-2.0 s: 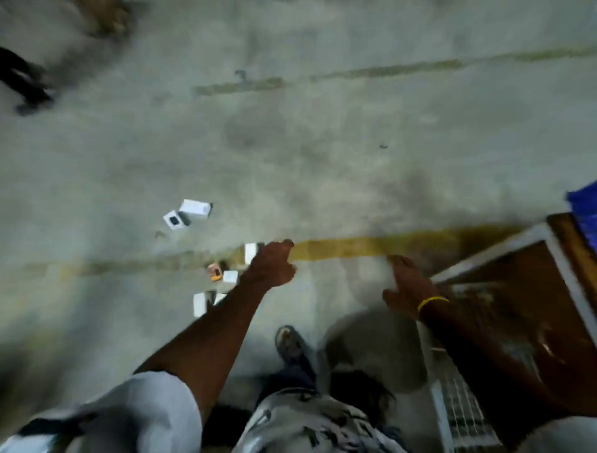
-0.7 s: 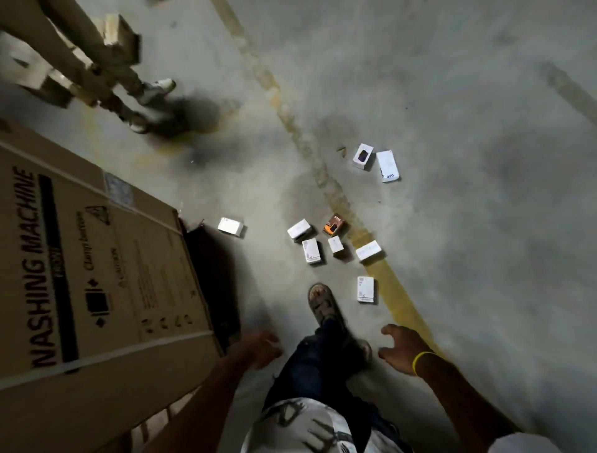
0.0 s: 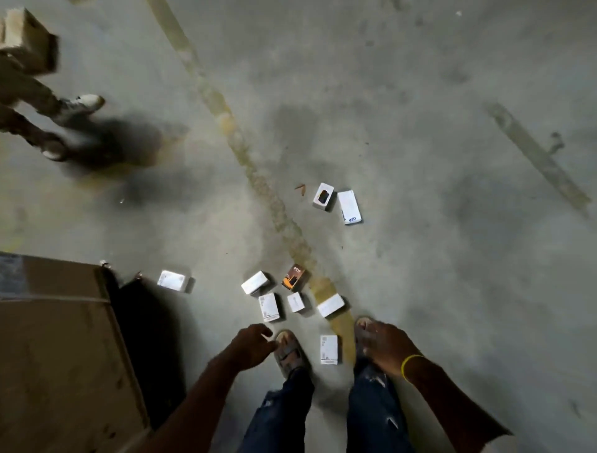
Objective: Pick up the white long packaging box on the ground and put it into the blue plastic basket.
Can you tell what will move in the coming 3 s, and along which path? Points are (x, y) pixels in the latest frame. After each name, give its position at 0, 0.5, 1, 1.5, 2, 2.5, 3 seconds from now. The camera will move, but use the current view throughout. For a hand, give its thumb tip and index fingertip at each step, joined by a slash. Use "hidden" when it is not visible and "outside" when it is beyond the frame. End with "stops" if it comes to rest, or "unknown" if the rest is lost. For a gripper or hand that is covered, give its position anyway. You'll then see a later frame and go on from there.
long white box: (349, 207) (349, 207) (349, 205) (336, 224) (329, 237) (375, 303) outside
left hand: (280, 344)/(273, 340) (350, 247)/(345, 246) (353, 218)/(353, 213) (335, 216)/(339, 224) (329, 233)/(328, 235) (367, 295)/(368, 278) outside
right hand: (366, 353)/(364, 333) (363, 247)/(366, 235) (350, 221)/(355, 216) (345, 239)/(345, 225) (336, 253)/(341, 246) (380, 333)/(395, 326) outside

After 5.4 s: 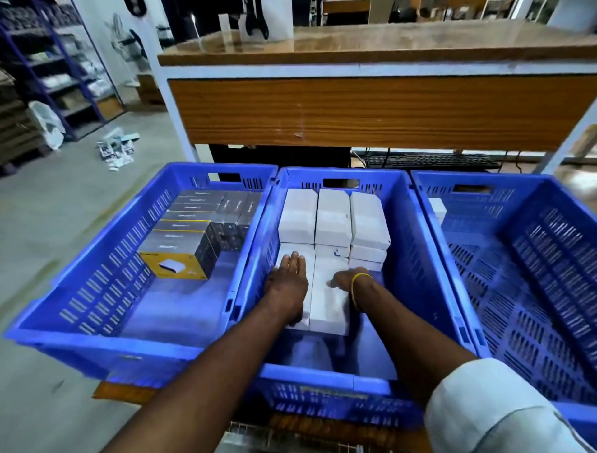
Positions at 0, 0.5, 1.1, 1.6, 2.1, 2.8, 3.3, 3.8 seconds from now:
long white box: (329, 294) (341, 300) (295, 280) (295, 279) (293, 283) stops
left hand: (293, 315)/(297, 251) (291, 315)/(297, 252) (281, 323)/(292, 245) (278, 299)/(293, 242) (335, 262)/(327, 204) (332, 247)/(334, 204) (325, 262)/(312, 207) (286, 290)/(291, 243)
right hand: (332, 281)/(342, 284) (338, 293)/(350, 293) (304, 271)/(306, 275) (299, 271)/(295, 274) (395, 233)/(374, 238) (388, 225)/(376, 236) (371, 234)/(362, 253) (264, 271)/(299, 264)

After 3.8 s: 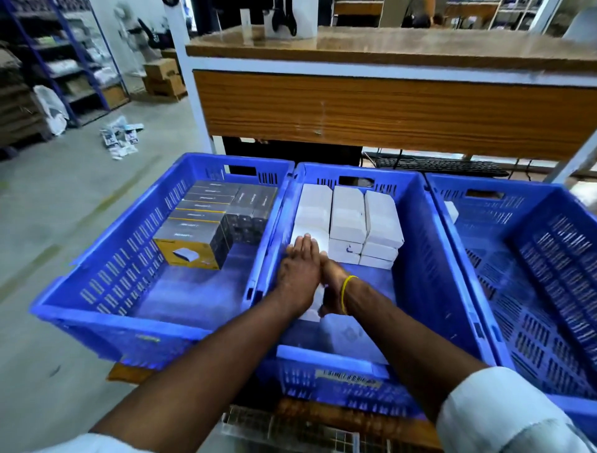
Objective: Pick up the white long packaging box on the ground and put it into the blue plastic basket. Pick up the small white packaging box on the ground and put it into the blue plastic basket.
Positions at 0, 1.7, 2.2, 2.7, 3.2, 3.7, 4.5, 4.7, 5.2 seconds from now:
right hand: (288, 262)/(314, 259) outside outside outside outside outside outside outside outside

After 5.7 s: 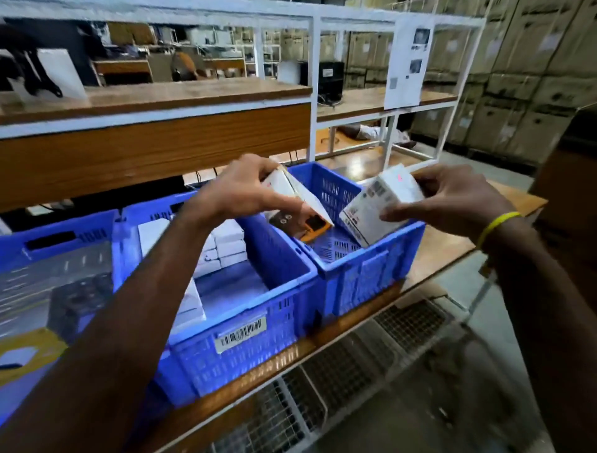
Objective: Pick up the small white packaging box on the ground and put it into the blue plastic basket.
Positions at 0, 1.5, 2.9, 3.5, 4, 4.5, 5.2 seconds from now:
small white power bank box: (297, 207) (297, 205) (294, 194) (300, 185) stops
small white power bank box: (381, 205) (312, 205) (309, 212) (282, 223) (285, 227) (286, 237) (308, 209)
left hand: (310, 210)/(295, 192) (297, 203)/(274, 207) (269, 212)/(268, 200) (289, 217)/(274, 201) (279, 220)/(270, 202) (279, 225)/(270, 206) (272, 202)/(265, 187)
right hand: (383, 221)/(388, 198) (311, 207)/(316, 200) (316, 220)/(317, 205) (291, 231)/(291, 227) (301, 235)/(298, 227) (303, 242)/(295, 229) (303, 219)/(310, 204)

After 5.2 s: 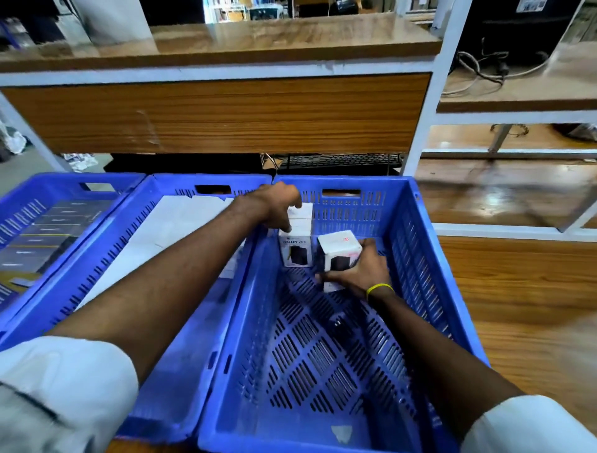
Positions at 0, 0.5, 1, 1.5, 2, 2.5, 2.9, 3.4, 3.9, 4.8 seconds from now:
small white power bank box: (339, 260) (338, 264) (322, 278) (304, 279) (296, 265) (295, 262) (287, 263) stops
left hand: (289, 229)/(297, 201) (318, 241)/(322, 224) (314, 247)/(315, 224) (295, 281)/(307, 247) (288, 248)/(295, 241) (286, 262)/(286, 236) (258, 225)/(250, 205) outside outside unknown
right hand: (318, 275)/(354, 251) (315, 265)/(345, 259) (324, 288)/(315, 248) (310, 289)/(329, 254) (298, 280)/(305, 275) (303, 284)/(308, 275) (334, 256)/(337, 229) outside outside outside

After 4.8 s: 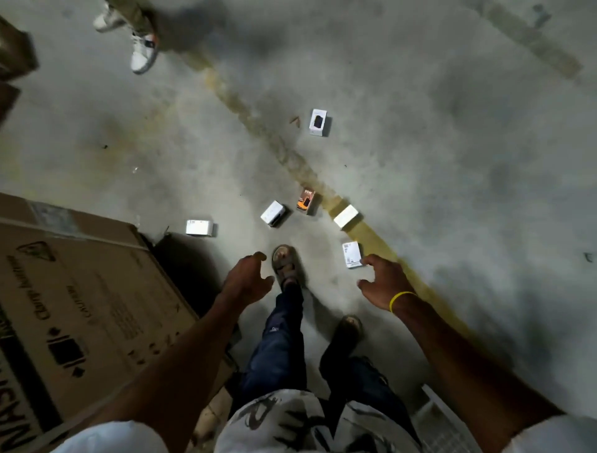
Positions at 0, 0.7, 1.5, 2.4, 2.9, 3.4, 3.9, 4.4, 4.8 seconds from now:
small white power bank box: (273, 213) (273, 213) (277, 207) (440, 289) outside hidden hidden hidden hidden
small white power bank box with brown side: (305, 199) (305, 199) (308, 205) (500, 348) hidden hidden hidden hidden hidden
left hand: (274, 276)/(263, 255) (276, 218)/(267, 206) (281, 213)/(272, 208) (452, 307)/(442, 277) unknown
right hand: (359, 282)/(361, 264) (313, 221)/(317, 215) (299, 207)/(310, 203) (480, 358)/(495, 361) unknown

